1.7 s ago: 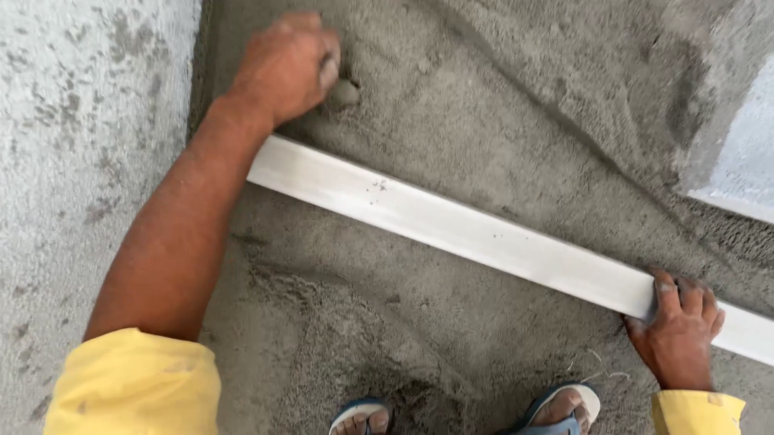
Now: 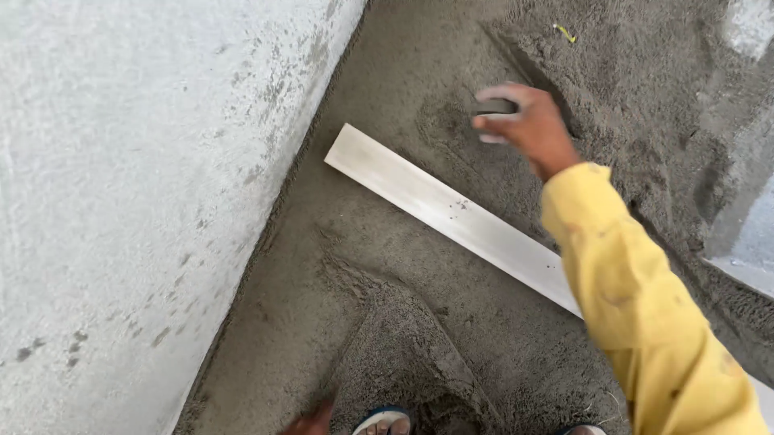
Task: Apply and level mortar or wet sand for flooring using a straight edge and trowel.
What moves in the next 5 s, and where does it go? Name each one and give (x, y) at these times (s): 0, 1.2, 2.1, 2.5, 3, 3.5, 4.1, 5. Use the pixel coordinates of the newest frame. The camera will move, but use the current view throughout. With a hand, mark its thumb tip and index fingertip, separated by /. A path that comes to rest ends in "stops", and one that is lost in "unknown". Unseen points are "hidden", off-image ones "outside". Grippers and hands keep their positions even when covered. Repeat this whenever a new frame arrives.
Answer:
long white straight edge: (559, 278) (611, 250) (612, 219) (594, 235) (622, 174) (542, 224) (550, 215) (594, 186)
left hand: (347, 419)/(334, 388) (538, 201)/(567, 179) (554, 180)/(588, 166) (531, 206)/(575, 182) (630, 197)/(663, 170) (585, 254)/(603, 235) (584, 245)/(612, 226) (609, 219)/(633, 202)
right hand: (479, 128)/(482, 99) (677, 345)/(721, 311) (683, 329)/(721, 295) (687, 334)/(719, 298) (716, 310)/(756, 277) (697, 330)/(724, 294) (705, 332)/(732, 298) (707, 320)/(741, 288)

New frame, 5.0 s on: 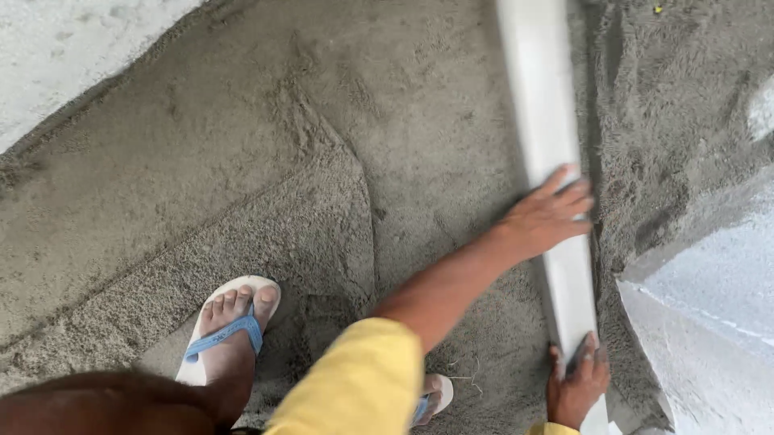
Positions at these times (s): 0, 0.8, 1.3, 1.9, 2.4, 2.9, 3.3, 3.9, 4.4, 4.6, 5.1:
long white straight edge: (558, 199) (596, 225) (594, 211) (553, 256) (459, 337) (369, 334) (253, 238) (183, 135) (208, 112) (233, 155) (259, 149)
left hand: (557, 231)/(582, 228) (580, 241)/(641, 209) (586, 247)/(646, 206) (544, 278)/(612, 241) (437, 345)/(483, 329) (217, 365)/(270, 289) (121, 343)/(102, 273) (87, 253)/(30, 207) (112, 221)/(59, 172) (116, 236)/(72, 183) (132, 229)/(89, 172)
right hand: (553, 351)/(593, 337) (578, 349)/(624, 339) (567, 348)/(607, 337) (549, 383)/(590, 372) unknown

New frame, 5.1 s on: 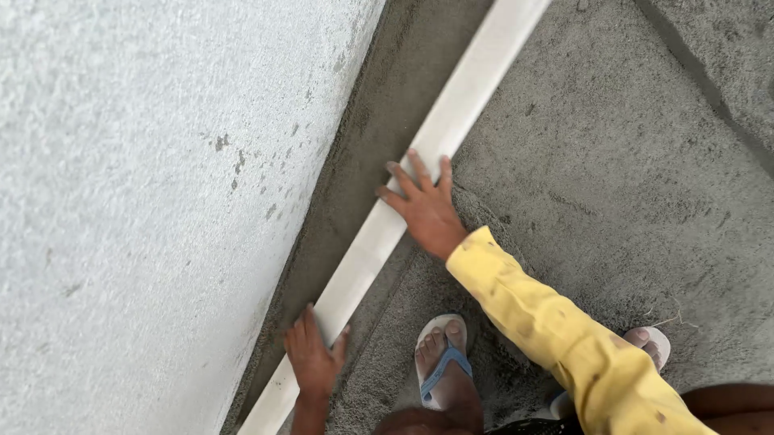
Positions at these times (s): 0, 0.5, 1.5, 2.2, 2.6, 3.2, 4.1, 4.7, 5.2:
long white straight edge: (385, 227) (419, 233) (425, 232) (390, 217) (414, 218) (453, 276) (400, 254) (381, 390) outside
left hand: (343, 328)/(303, 306) (365, 331)/(328, 306) (366, 354)/(327, 330) (360, 317)/(314, 301) (363, 334)/(321, 316) (368, 373)/(333, 346) (367, 369)/(312, 361) outside outside
right hand: (409, 206)/(375, 188) (448, 215)/(424, 198) (456, 215)/(437, 201) (422, 196)/(403, 176) (438, 223)/(425, 203) (463, 288)/(455, 271) (444, 229)/(406, 218) (423, 347)/(383, 337) outside

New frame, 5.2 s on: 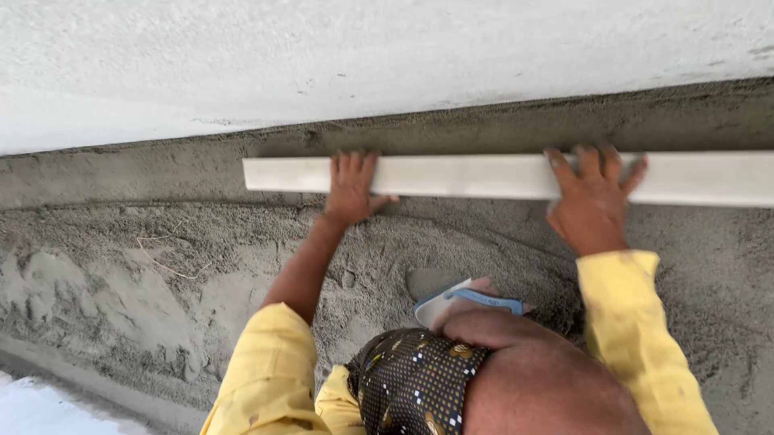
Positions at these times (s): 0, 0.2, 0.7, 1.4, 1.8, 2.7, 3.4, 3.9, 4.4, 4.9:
long white straight edge: (520, 176) (557, 214) (640, 246) outside outside outside outside outside outside outside
left hand: (398, 195)/(373, 147) (436, 217)/(415, 168) (510, 227)/(506, 174) (658, 259)/(689, 203) (701, 295)/(734, 237) (704, 366)/(756, 325) outside outside outside (771, 347)/outside
right hand: (560, 205)/(552, 152) (609, 247)/(613, 194) (771, 313)/outside outside outside outside outside outside outside outside

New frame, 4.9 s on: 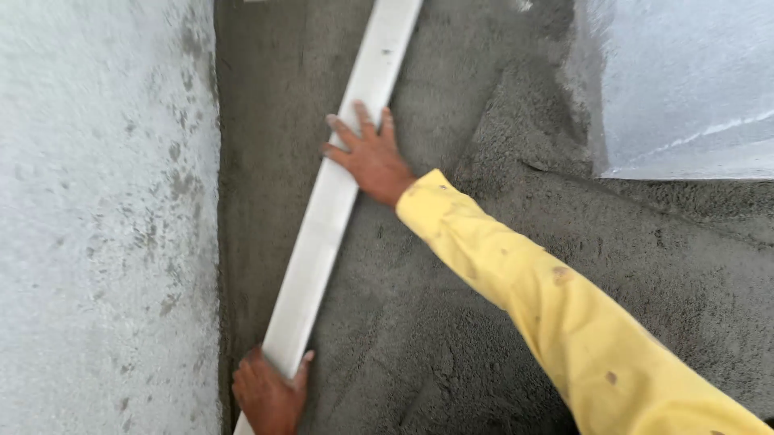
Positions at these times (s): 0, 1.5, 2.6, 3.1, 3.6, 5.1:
long white straight edge: (324, 220) (344, 217) (353, 201) (346, 234) (398, 335) (283, 351)
left hand: (312, 357)/(261, 353) (320, 343)/(275, 334) (326, 320)/(282, 308) (328, 340)/(285, 328) outside outside
right hand: (354, 161)/(328, 149) (383, 164)/(351, 150) (393, 148)/(364, 132) (387, 163)/(362, 146) (443, 264)/(410, 244) (305, 281)/(262, 273)

